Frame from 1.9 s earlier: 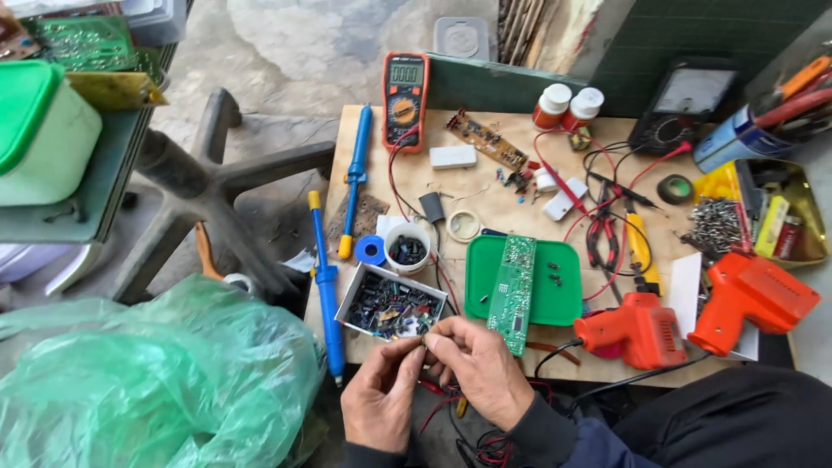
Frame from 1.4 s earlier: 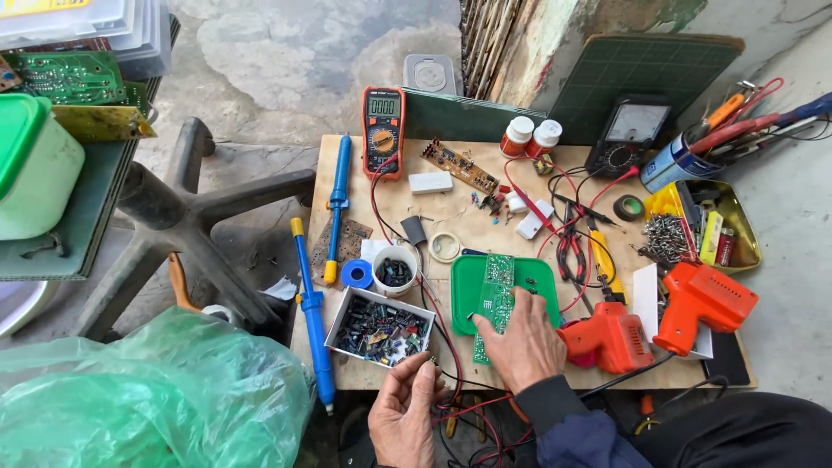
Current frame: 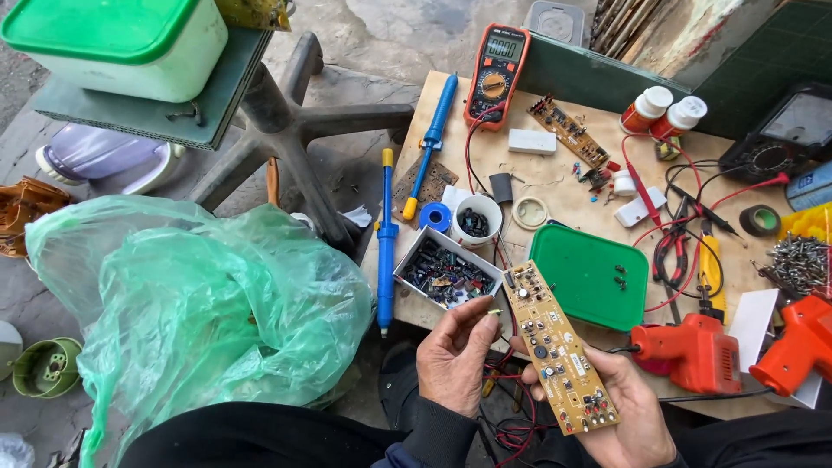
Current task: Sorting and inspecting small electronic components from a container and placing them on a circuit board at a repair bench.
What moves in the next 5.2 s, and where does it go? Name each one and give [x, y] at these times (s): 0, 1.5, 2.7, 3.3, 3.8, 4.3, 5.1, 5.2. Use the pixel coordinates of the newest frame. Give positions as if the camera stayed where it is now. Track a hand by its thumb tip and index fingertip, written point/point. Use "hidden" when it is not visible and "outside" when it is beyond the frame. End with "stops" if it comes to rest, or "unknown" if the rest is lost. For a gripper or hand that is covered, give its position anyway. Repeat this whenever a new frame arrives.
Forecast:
long tan circuit board with green underside: [559, 347] [547, 353] stops
right hand: [590, 345]/[533, 328] [578, 348]/[527, 335] [574, 352]/[524, 336] [571, 351]/[521, 336] stops

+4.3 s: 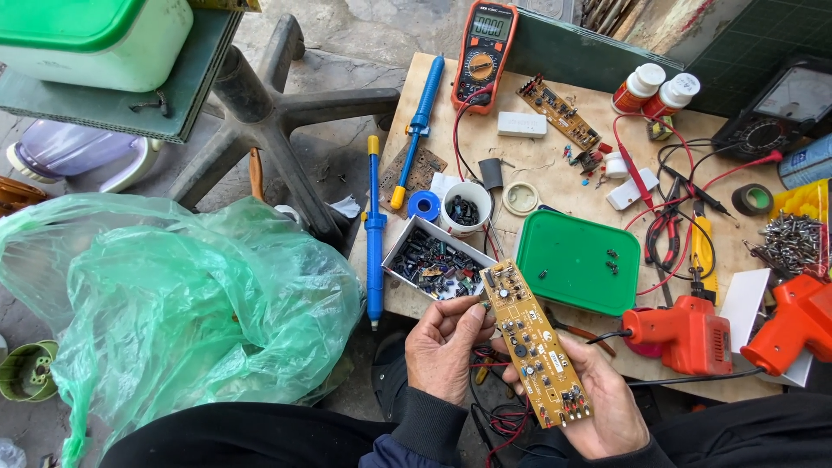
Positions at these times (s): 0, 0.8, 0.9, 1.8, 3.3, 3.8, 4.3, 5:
left hand: [479, 311]/[478, 303] [478, 312]/[477, 304] [479, 313]/[476, 304] [480, 311]/[480, 300] [488, 316]/[484, 302] [493, 319]/[489, 309] stops
right hand: [563, 334]/[512, 325] [560, 335]/[511, 324] [561, 334]/[512, 324] [559, 336]/[509, 329] [561, 338]/[511, 330] [555, 341]/[508, 329] [550, 343]/[507, 332] [545, 345]/[506, 335]

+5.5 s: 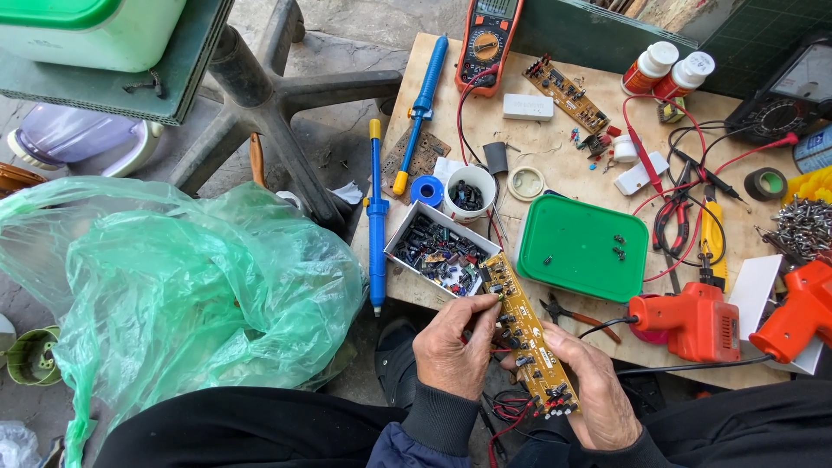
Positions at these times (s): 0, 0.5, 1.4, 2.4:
right hand: [549, 332]/[511, 326] [550, 333]/[513, 330] [549, 339]/[515, 332] [511, 355]/[519, 315]

